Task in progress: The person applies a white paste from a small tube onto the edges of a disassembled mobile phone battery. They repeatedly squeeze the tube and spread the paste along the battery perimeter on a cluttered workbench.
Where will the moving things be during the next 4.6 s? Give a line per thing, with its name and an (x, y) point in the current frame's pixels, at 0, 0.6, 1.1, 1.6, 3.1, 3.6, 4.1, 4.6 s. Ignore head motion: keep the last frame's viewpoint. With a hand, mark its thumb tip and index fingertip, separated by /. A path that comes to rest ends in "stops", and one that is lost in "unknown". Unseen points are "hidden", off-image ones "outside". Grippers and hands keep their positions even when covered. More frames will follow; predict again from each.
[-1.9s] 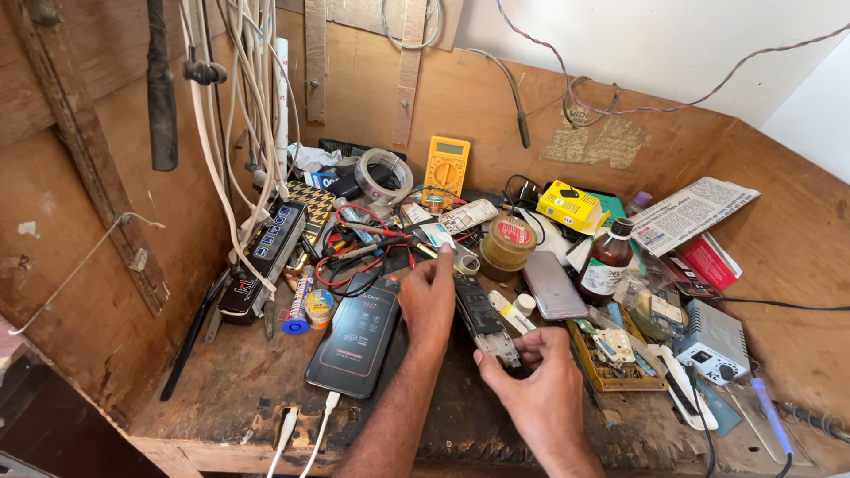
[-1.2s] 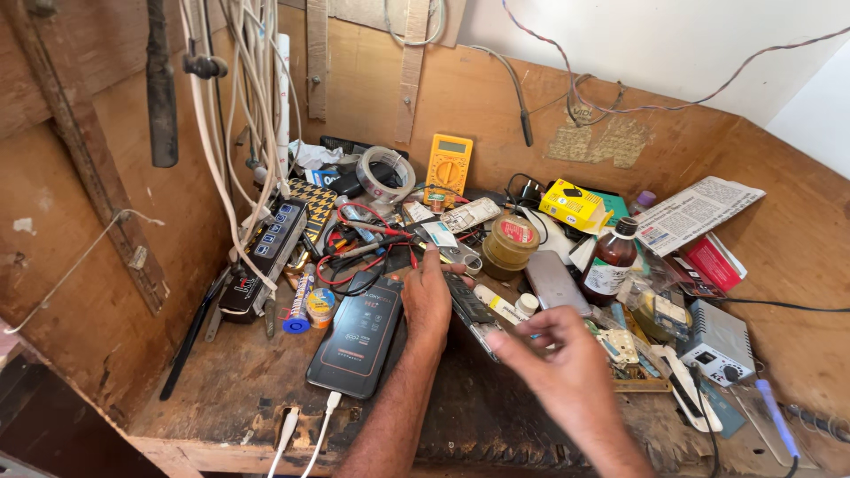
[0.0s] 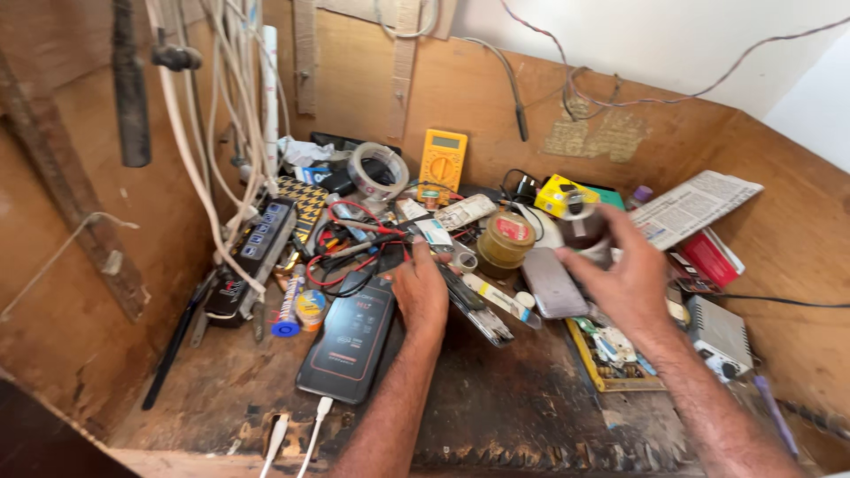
brown bottle with white label: (586, 236) (517, 265) (515, 267) (511, 268) (511, 271) (508, 270) (518, 257) (631, 226)
right hand: (565, 258)/(597, 214) (537, 290)/(516, 237) (536, 278)/(509, 232) (534, 283)/(503, 231) (540, 289)/(507, 239) (537, 292)/(505, 237) (529, 279)/(520, 230) (615, 223)/(635, 210)

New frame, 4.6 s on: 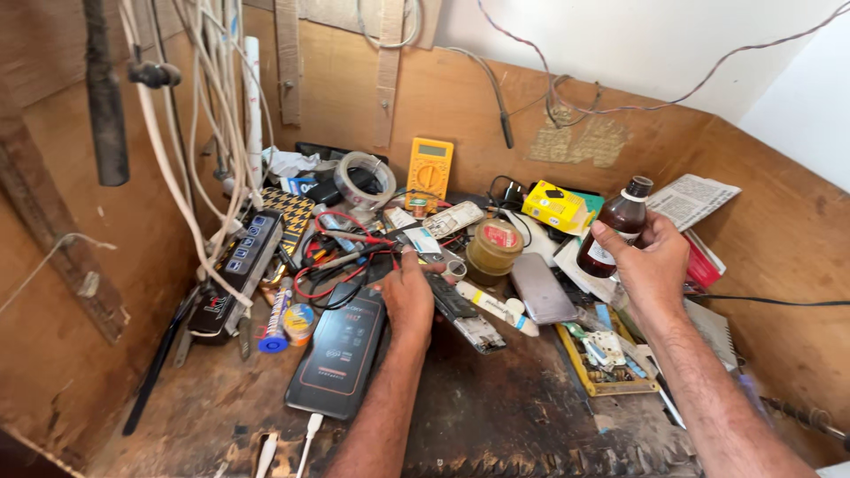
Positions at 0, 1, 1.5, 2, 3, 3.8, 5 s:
disassembled phone with black battery: (461, 312) (462, 315) (462, 314) (462, 316) (459, 315) (450, 322) (444, 325)
brown bottle with white label: (614, 230) (603, 256) (593, 262) (592, 260) stops
flat white tube-like tool with yellow band: (497, 308) (497, 308) (497, 308) (497, 308) (482, 296) (476, 299) (483, 325)
right hand: (598, 227)/(617, 214) (587, 251)/(615, 248) (570, 265)/(614, 253) (561, 274)/(639, 247) (485, 288)/(488, 281) (468, 298)/(466, 284) (473, 325)/(472, 314)

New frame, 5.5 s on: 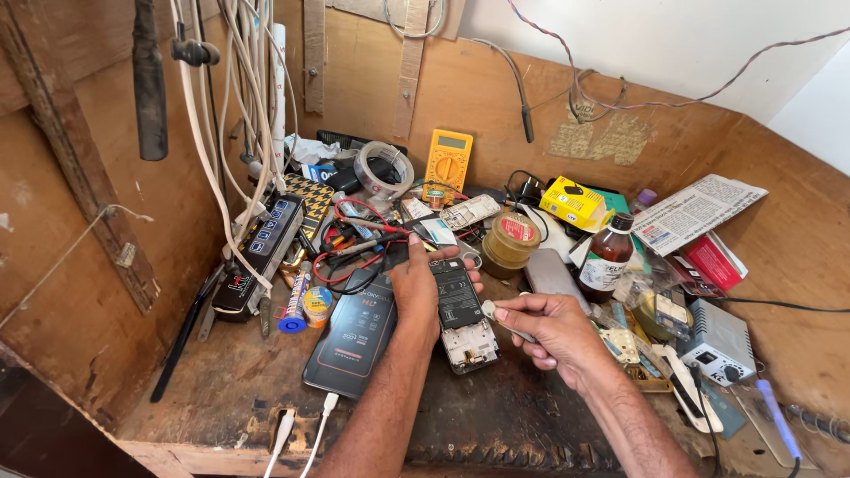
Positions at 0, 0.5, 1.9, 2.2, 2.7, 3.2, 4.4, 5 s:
disassembled phone with black battery: (460, 312) (461, 314) (466, 310) (467, 309) (465, 308) (468, 310) (484, 290) (473, 286)
flat white tube-like tool with yellow band: (513, 325) (505, 317) (493, 278) (487, 273) (480, 276) (495, 285) (557, 288) (549, 219)
left hand: (411, 236)/(456, 252) (417, 237)/(458, 252) (417, 234)/(458, 251) (417, 233)/(462, 252) (416, 235)/(461, 251) (417, 236)/(465, 250) (413, 227)/(467, 233) (446, 235)/(508, 263)
right hand: (501, 316)/(495, 311) (499, 320)/(496, 307) (492, 278)/(493, 267) (481, 273)/(482, 263) (479, 276)/(477, 265) (489, 273)/(483, 270) (528, 289)/(534, 299) (544, 210)/(542, 245)

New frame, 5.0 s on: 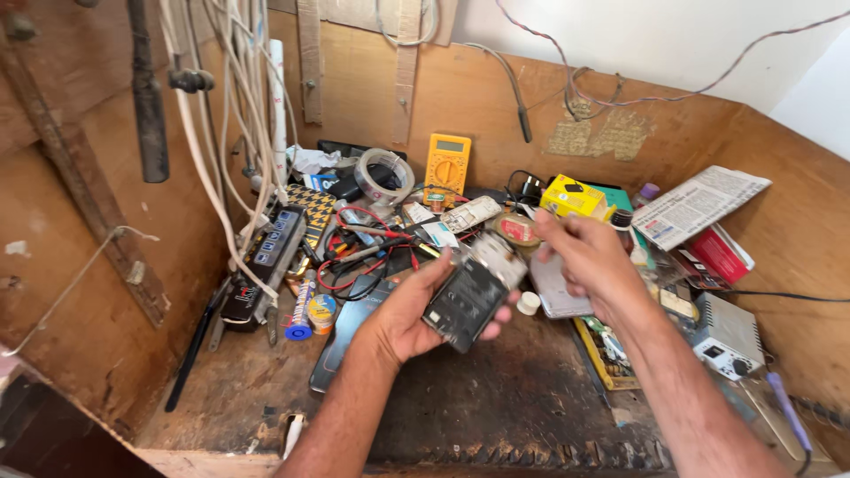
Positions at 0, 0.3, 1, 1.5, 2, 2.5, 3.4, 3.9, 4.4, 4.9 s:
disassembled phone with black battery: (473, 292) (453, 268) (453, 266) (448, 263) (442, 263) (434, 263) (441, 265) (446, 269) (449, 270) (454, 271)
flat white tube-like tool with yellow band: (547, 223) (509, 300) (489, 308) (479, 302) (473, 296) (468, 293) (490, 303) (493, 301) (498, 298) (501, 290)
left hand: (445, 243)/(506, 268) (419, 234)/(469, 244) (419, 240)/(471, 242) (414, 240)/(455, 237) (408, 243)/(445, 237) (392, 249)/(438, 235) (401, 245)/(447, 236) (408, 246)/(448, 233) (411, 248)/(453, 237) (417, 250)/(462, 245)
right hand: (540, 214)/(541, 249) (510, 296)/(504, 315) (489, 309)/(491, 322) (475, 299)/(482, 307) (470, 297)/(479, 304) (467, 298)/(478, 295) (489, 312)/(490, 302) (491, 310)/(492, 296) (499, 299)/(499, 289) (504, 292)/(506, 278)

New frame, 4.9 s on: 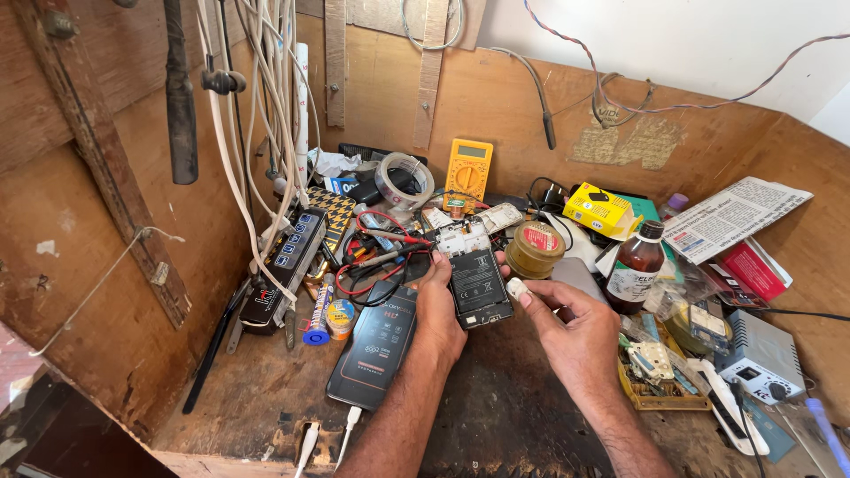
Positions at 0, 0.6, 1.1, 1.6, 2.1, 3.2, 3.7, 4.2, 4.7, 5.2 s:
disassembled phone with black battery: (474, 275) (474, 276) (472, 279) (476, 279) (480, 285) (483, 309) stops
flat white tube-like tool with yellow band: (523, 296) (520, 299) (523, 313) (527, 310) (522, 305) (519, 326) (518, 327) (516, 327) (517, 322) (521, 329)
left hand: (436, 252)/(482, 249) (439, 254)/(478, 251) (441, 257)/(478, 254) (443, 258)/(481, 254) (433, 243)/(494, 243) (440, 242)/(502, 256) (444, 245)/(506, 262) (444, 249)/(504, 265) (433, 246)/(496, 264) (450, 246)/(509, 264)
right hand: (526, 299)/(529, 284) (519, 302)/(522, 292) (518, 303)/(516, 300) (523, 304)/(518, 299) (526, 307)/(524, 309) (522, 326)/(525, 329) (512, 327)/(527, 347) (514, 325)/(522, 343) (515, 326)/(535, 349) (520, 328)/(528, 346)

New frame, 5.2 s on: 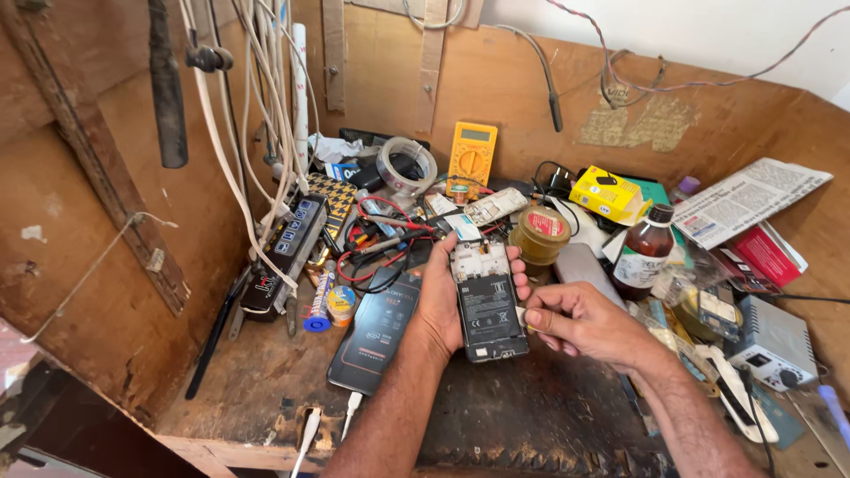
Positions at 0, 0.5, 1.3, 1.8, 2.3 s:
flat white tube-like tool with yellow band: (525, 317) (524, 320) (520, 319) (522, 320) (545, 342)
left hand: (452, 233)/(513, 252) (453, 236)/(508, 262) (446, 235)/(498, 261) (427, 236)/(489, 258) (427, 237)/(487, 253)
right hand: (524, 316)/(532, 335) (516, 322)/(527, 339) (516, 321)/(525, 340) (518, 318)/(533, 341) (539, 336)/(548, 358)

